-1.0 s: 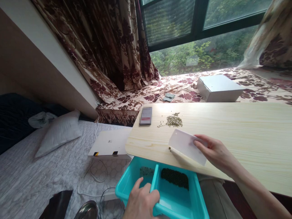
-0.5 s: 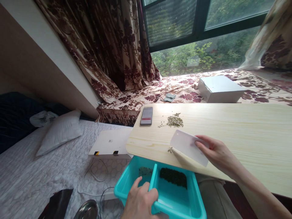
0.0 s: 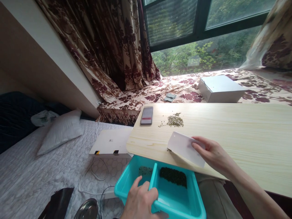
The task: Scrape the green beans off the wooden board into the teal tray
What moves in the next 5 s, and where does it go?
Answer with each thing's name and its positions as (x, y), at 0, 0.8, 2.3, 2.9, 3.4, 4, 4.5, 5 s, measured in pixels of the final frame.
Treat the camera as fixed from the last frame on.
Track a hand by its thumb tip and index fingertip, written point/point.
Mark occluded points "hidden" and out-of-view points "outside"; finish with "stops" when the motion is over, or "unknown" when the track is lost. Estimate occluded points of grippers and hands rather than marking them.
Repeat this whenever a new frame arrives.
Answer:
teal two-compartment tray: (159, 188) (155, 189) (184, 195) (187, 193) (187, 193) (187, 192) (185, 193) (151, 191)
white plastic scraper card: (186, 148) (185, 160) (193, 148) (197, 150) (190, 144) (182, 141) (181, 144) (182, 162)
left hand: (164, 217)/(152, 203) (162, 218)/(150, 205) outside/(176, 210) outside/(176, 210) (187, 216)/(176, 210) (182, 212)/(176, 209) outside/(175, 210) outside/(145, 209)
right hand: (193, 143)/(188, 141) (190, 150)/(185, 150) (201, 142)/(195, 140) (203, 144)/(198, 143) (198, 139)/(193, 136) (188, 136)/(183, 134) (186, 139)/(182, 137) (188, 152)/(183, 151)

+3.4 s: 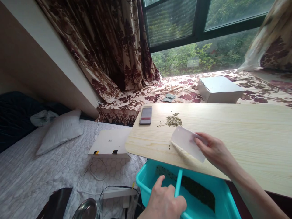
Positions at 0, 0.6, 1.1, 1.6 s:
teal two-compartment tray: (185, 192) (184, 192) (183, 193) (149, 190)
white plastic scraper card: (188, 144) (180, 140) (179, 144) (179, 161)
left hand: (184, 215)/(174, 209) (179, 211)/(174, 208) outside/(172, 209) outside/(143, 209)
right hand: (196, 138)/(191, 136) (186, 136)/(181, 134) (184, 139)/(180, 137) (185, 151)/(181, 150)

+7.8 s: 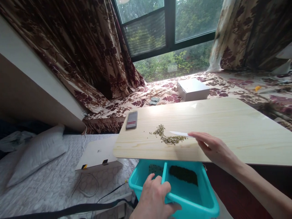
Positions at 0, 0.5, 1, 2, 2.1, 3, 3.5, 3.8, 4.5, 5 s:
white plastic scraper card: (182, 134) (204, 138) (202, 139) (204, 144) (204, 146) (193, 155) (186, 142) (186, 145) (187, 147) (184, 146)
left hand: (177, 213)/(167, 196) (177, 214)/(167, 199) (177, 214)/(167, 199) (175, 209)/(167, 199) (175, 208)/(168, 198) (178, 209)/(168, 198) (176, 209)/(167, 198) (176, 210)/(167, 199) (174, 208)/(166, 199) (172, 208)/(165, 199)
right hand: (198, 139)/(187, 136) (217, 140)/(206, 134) (215, 142)/(205, 137) (219, 148)/(208, 143) (219, 150)/(208, 145) (209, 157)/(198, 155) (200, 145)/(190, 142) (200, 146)/(190, 143) (201, 148)/(189, 145) (197, 147)/(186, 144)

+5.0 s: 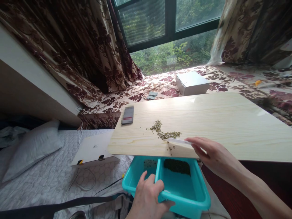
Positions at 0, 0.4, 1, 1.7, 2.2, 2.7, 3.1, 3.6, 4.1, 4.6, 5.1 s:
white plastic scraper card: (181, 142) (179, 146) (187, 136) (189, 137) (195, 140) (197, 142) (199, 147) (197, 148) (194, 149) (198, 153) (192, 149)
left hand: (167, 201)/(160, 194) (164, 200)/(158, 195) (165, 200)/(159, 193) (168, 200)/(161, 191) (167, 200)/(161, 192) (167, 200)/(161, 193) (166, 199)/(161, 193) (166, 199)/(161, 193) (165, 199)/(161, 193) stops
right hand: (195, 143)/(183, 140) (191, 145)/(180, 144) (201, 139)/(191, 136) (204, 139)/(194, 136) (211, 142)/(200, 139) (208, 139)/(199, 136) (209, 142)/(201, 139) (206, 144)/(198, 140) (202, 144)/(193, 141) (207, 149)/(199, 146) (201, 145)/(192, 142)

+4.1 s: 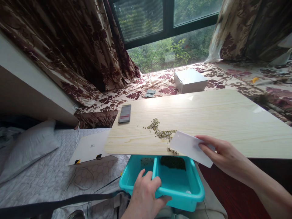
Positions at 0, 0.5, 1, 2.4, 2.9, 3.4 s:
teal two-compartment tray: (162, 179) (161, 179) (161, 180) (158, 181) (181, 186) (197, 187)
white plastic scraper card: (191, 148) (195, 151) (189, 147) (179, 150) (200, 148) (189, 147)
left hand: (162, 196)/(158, 191) (162, 195)/(158, 193) (161, 195)/(157, 192) (158, 197)/(153, 192) outside/(171, 204) outside/(190, 204)
right hand: (199, 143)/(191, 140) (203, 147)/(196, 145) (197, 143)/(189, 140) (183, 145)/(176, 143) (208, 144)/(201, 141) (198, 145)/(188, 142)

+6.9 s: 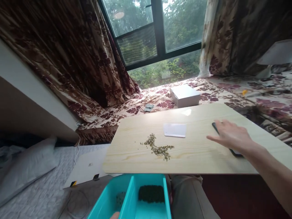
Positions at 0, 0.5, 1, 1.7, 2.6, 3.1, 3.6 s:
white plastic scraper card: (175, 130) (175, 129) (180, 127) (181, 152) (182, 160) (180, 157) (183, 162)
right hand: (211, 131)/(221, 124) (172, 132)/(172, 128) (186, 129)/(182, 126) (193, 155)/(182, 151) (195, 161)/(184, 158) (193, 160)/(183, 157) (197, 164)/(186, 161)

